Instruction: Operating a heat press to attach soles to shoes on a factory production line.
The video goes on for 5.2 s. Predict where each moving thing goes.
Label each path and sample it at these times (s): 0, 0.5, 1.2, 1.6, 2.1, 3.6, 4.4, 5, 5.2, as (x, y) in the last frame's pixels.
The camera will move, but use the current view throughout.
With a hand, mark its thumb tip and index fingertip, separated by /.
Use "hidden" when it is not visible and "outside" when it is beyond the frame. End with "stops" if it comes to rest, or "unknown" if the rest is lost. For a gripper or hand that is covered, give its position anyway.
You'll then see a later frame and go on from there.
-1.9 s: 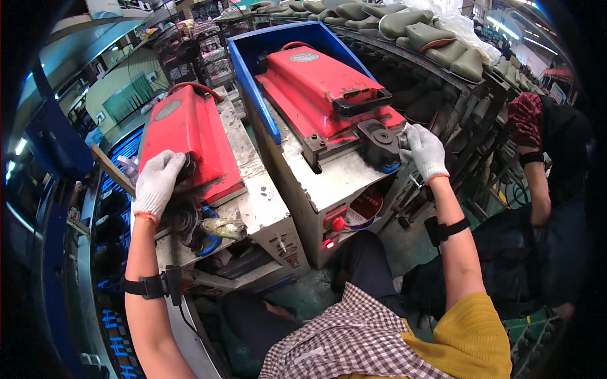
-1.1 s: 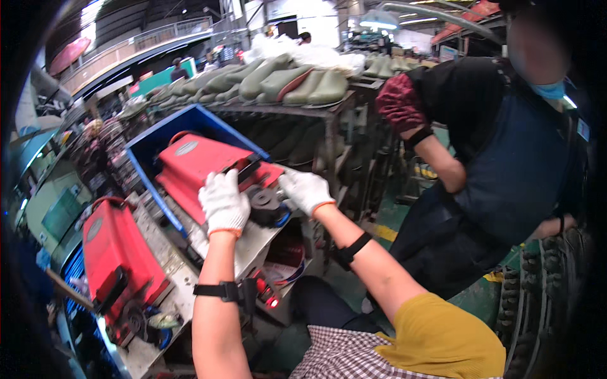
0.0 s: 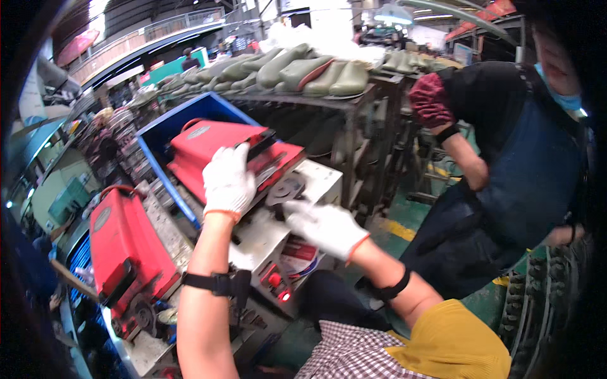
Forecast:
red press lid with black handle: (223, 154) (228, 92) (201, 97) stops
black shoe on a last: hidden (237, 172) (232, 178) (263, 284) (275, 310) (260, 319) outside hidden hidden
left hand: (243, 174)/(241, 147) (205, 133)/(193, 100) (154, 198)/(150, 188) (234, 298)/(204, 249) (263, 313)/(220, 276) (183, 319)/(184, 291) outside unknown
right hand: (290, 219)/(290, 205) (232, 185)/(236, 156) (259, 161)/(245, 170) (332, 277)/(296, 280) (292, 327)/(279, 310) (303, 304)/(280, 315) (252, 259)/(237, 246) (195, 303)/(182, 288) (179, 320)/(163, 305)

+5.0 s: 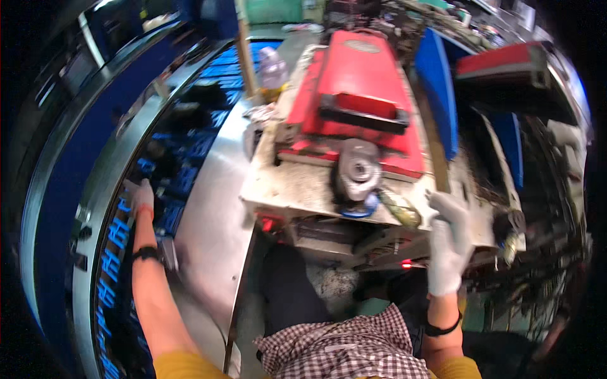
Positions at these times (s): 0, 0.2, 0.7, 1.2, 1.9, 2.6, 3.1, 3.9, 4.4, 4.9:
black shoe on a last: hidden hidden hidden hidden hidden (110, 250) (113, 248) (205, 232) (535, 195) (488, 149)
left hand: (131, 180)/(116, 176) (214, 125)/(210, 97) (395, 134)/(364, 119) (390, 121)/(357, 113) (394, 119)/(360, 112) (175, 187)/(148, 178) (102, 232)/(117, 236) (164, 270)/(198, 221) (503, 205)/(489, 170) unknown
right hand: (431, 222)/(433, 197) (391, 212)/(391, 182) (363, 193)/(370, 174) (361, 192)/(371, 177) (361, 192)/(371, 172) (390, 187)/(394, 157) (406, 192)/(406, 161) (388, 246)/(388, 180) (533, 182)/(509, 162) (480, 148)/(487, 133)

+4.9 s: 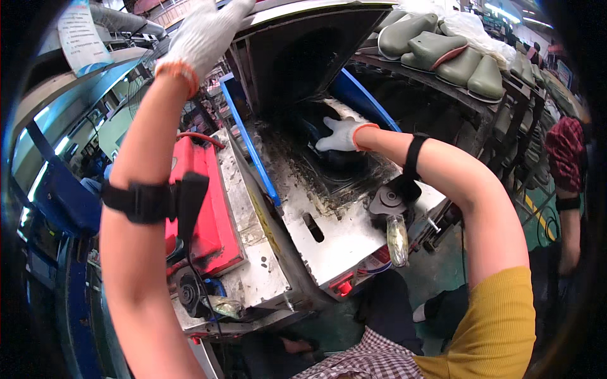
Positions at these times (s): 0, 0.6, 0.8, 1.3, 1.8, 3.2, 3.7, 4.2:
red press lid with black handle: (303, 52) (322, 47) (344, 84) (326, 128) (326, 128) (306, 137) stops
cam latch with taped lever: (390, 210) (390, 210) (390, 210) (389, 198) (401, 195) stops
black shoe on a last: (327, 140) (330, 142) (334, 158) hidden hidden hidden hidden hidden
left hand: outside (307, 8)/outside (331, 60)/(329, 37) (372, 160)/(366, 162) (341, 194)/(340, 170) (196, 236)/(184, 243) stops
right hand: (318, 149)/(325, 119) (328, 163)/(335, 138) (374, 211)/(370, 184) (404, 240)/(401, 227) (359, 165)/(350, 152) (356, 159)/(359, 148) stops

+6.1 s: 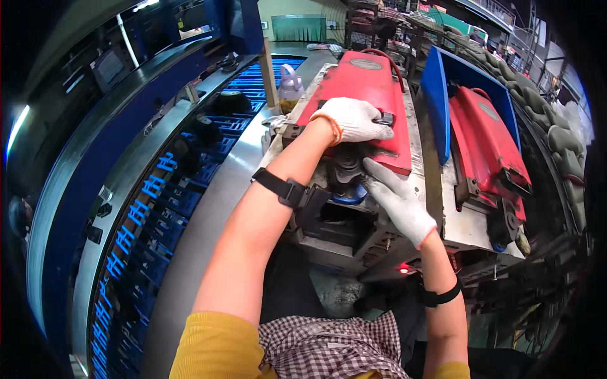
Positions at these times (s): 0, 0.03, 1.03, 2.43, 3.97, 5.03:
red press lid with black handle: (365, 104) (363, 103) (380, 21) (360, 45) stops
cam latch with taped lever: (349, 161) (348, 162) (338, 170) stops
black shoe on a last: hidden hidden (359, 96) (164, 178) hidden hidden
left hand: (392, 133)/(368, 127) (391, 134)/(368, 128) (388, 40)/(393, 6) (164, 173)/(162, 176) (222, 220)/(214, 208) (137, 210)/(142, 211)
right hand: (370, 190)/(367, 170) (372, 190)/(367, 176) (323, 118)/(344, 94) (389, 191)/(401, 167) (364, 202)/(373, 197) (375, 201)/(377, 195)

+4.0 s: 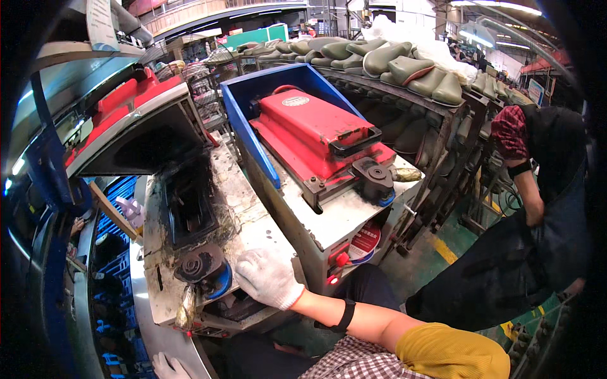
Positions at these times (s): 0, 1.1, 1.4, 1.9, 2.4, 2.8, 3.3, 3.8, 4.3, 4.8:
red press lid with black handle: (133, 128) (133, 128) (133, 128) (133, 128) (133, 128) (146, 128) (168, 192) (184, 190) stops
cam latch with taped lever: (196, 272) (196, 272) (196, 272) (196, 272) (196, 272) (196, 272) (196, 272) (196, 268) (217, 272) (217, 272)
black shoe on a last: hidden outside outside (126, 291) (185, 197) (181, 196) hidden hidden hidden hidden
left hand: (174, 358)/(161, 352) outside outside (105, 312)/(114, 283) (80, 186)/(72, 155) (130, 85)/(125, 82) (183, 176)/(175, 204) (206, 219)/(195, 226) (197, 190)/(191, 183) (340, 199)/(327, 168)
right hand: (239, 275)/(241, 267) (246, 267)/(242, 263) (250, 263)/(245, 243) (132, 281)/(141, 254) (171, 202)/(183, 177) (167, 216)/(183, 191) (225, 329)/(216, 331) (210, 285)/(185, 302) (380, 170)/(377, 161) (383, 216)/(381, 196)

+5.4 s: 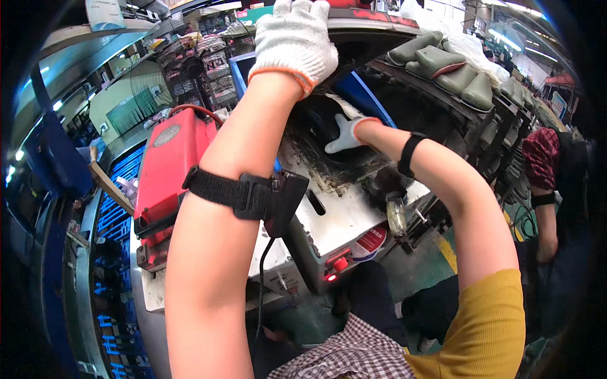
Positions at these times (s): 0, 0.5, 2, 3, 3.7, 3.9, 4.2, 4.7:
red press lid with black handle: (351, 38) (327, 49) stops
black shoe on a last: (327, 125) (342, 149) (305, 326) (546, 307) stops
left hand: (328, 36)/(318, 7) (265, 133)/(232, 85) (283, 284)/(258, 249) (185, 226)/(177, 213) (187, 202)/(171, 207) stops
right hand: (329, 151)/(339, 115) (389, 132)/(367, 137) (346, 294)/(321, 280) (272, 284)/(264, 254) (201, 259)/(201, 239) (199, 261)/(197, 236) (200, 260)/(199, 240) (200, 260)/(199, 240)

